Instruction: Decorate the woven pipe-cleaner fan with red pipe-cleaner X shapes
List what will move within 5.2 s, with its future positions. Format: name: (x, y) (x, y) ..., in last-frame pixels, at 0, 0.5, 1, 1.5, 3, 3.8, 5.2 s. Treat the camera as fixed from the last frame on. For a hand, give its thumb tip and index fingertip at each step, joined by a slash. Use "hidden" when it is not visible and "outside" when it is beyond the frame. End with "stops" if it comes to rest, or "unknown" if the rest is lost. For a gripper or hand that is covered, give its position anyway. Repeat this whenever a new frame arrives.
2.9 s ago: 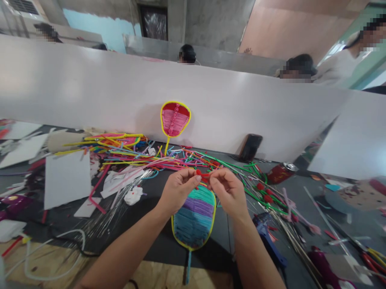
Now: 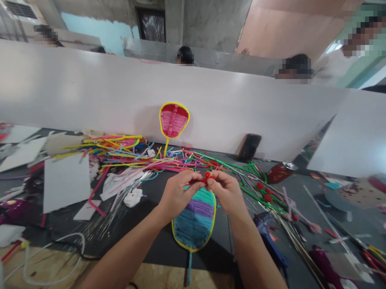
red pipe-cleaner X: (207, 177) (205, 184) (203, 179) (201, 186) (204, 178) stops
left hand: (204, 185)/(203, 183) (202, 185)/(202, 191) (200, 183)/(200, 184) (203, 190)/(200, 192) (202, 186)/(199, 185) (203, 183)/(199, 187) (201, 183)/(202, 181)
right hand: (207, 180)/(208, 183) (203, 184)/(205, 188) (208, 177)/(207, 184) (205, 182)/(204, 190) (208, 181)/(204, 180) (207, 181)/(204, 185) (206, 179)/(204, 185)

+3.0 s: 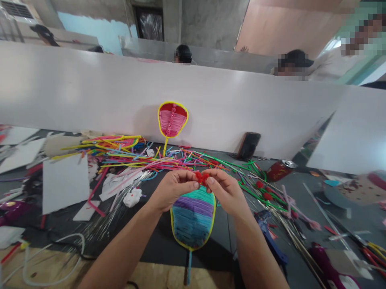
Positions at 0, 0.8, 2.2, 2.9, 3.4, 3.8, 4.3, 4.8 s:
left hand: (201, 186)/(197, 184) (201, 183)/(198, 187) (199, 183)/(200, 180) (200, 184)/(198, 186) (198, 189)/(197, 193) (197, 185)/(196, 187) (198, 177)/(195, 178) (198, 183)/(198, 182)
right hand: (206, 180)/(202, 179) (206, 181)/(202, 185) (204, 179)/(203, 184) (204, 183)/(200, 186) (202, 183)/(197, 184) (206, 177)/(200, 177) (200, 181)/(199, 188) (204, 184)/(203, 191)

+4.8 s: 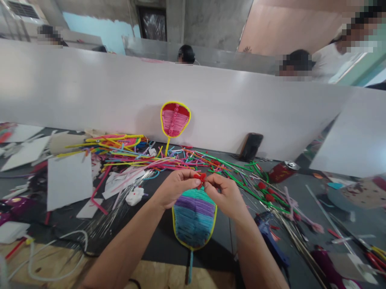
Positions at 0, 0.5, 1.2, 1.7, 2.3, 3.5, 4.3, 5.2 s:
right hand: (206, 184)/(205, 191) (203, 183)/(203, 187) (205, 182)/(206, 191) (205, 182)/(204, 187) (208, 180)/(204, 182) stops

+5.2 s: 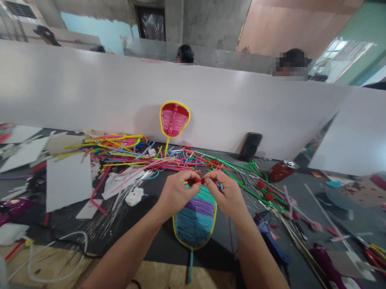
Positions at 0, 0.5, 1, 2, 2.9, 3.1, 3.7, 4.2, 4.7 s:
red pipe-cleaner X: (200, 181) (200, 177) (200, 180) (183, 198) (188, 203) (185, 200) (190, 202) (195, 211) (197, 215)
blue hot glue gun: (265, 226) (265, 226) (265, 226) (265, 226) (265, 226) (281, 232) (300, 235) (283, 246) (232, 258)
left hand: (197, 184)/(200, 184) (201, 179)/(198, 178) (199, 182)/(200, 181) (185, 199)/(183, 197) (187, 206)/(188, 203) (189, 204)/(188, 200) (192, 209)/(189, 202) (198, 215)/(194, 212) (199, 218)/(195, 216)
right hand: (208, 179)/(204, 182) (206, 180)/(202, 175) (205, 181)/(202, 183) (269, 177)/(264, 168) (288, 250)/(282, 241) (285, 245)/(278, 233) (285, 237)/(283, 220) (267, 242)/(260, 239) (228, 265)/(221, 264)

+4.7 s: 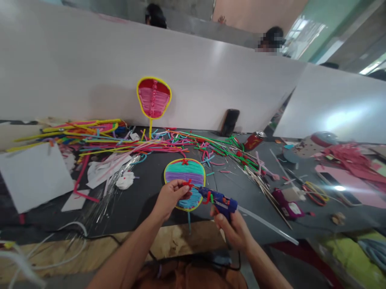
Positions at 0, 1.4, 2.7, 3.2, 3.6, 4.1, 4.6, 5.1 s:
red pipe-cleaner X: (189, 185) (185, 184) (186, 185) (185, 185) (184, 185) (182, 164) (196, 156) (198, 159)
blue hot glue gun: (222, 202) (213, 202) hidden (214, 204) (217, 204) (250, 181) (247, 183) (247, 184)
left hand: (192, 186)/(188, 186) (191, 189)/(188, 186) (190, 190)/(188, 186) (190, 191)/(188, 187) (189, 191)/(188, 187) (179, 170)/(178, 168) (183, 166)/(185, 166) (184, 172)/(188, 172)

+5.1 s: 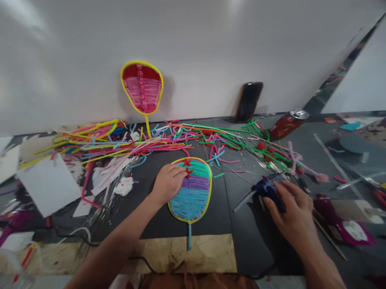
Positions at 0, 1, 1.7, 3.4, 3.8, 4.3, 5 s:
red pipe-cleaner X: (188, 172) (186, 171) (183, 176) (160, 215) (160, 215) (160, 212) (150, 212)
teal and purple woven pipe-cleaner fan: (190, 189) (190, 189) (190, 189) (183, 185) (174, 193) (177, 204) (176, 205)
left hand: (184, 177)/(189, 175) (190, 186)/(189, 175) (187, 186)/(189, 176) (163, 237)/(166, 239) (142, 249)/(146, 249) (147, 247)/(145, 230) (144, 214)/(141, 198)
right hand: (268, 198)/(271, 181) (264, 199)/(266, 184) (266, 199)/(264, 186) outside (286, 272)/(272, 246) (181, 191)/(179, 177) (180, 207)/(176, 191)

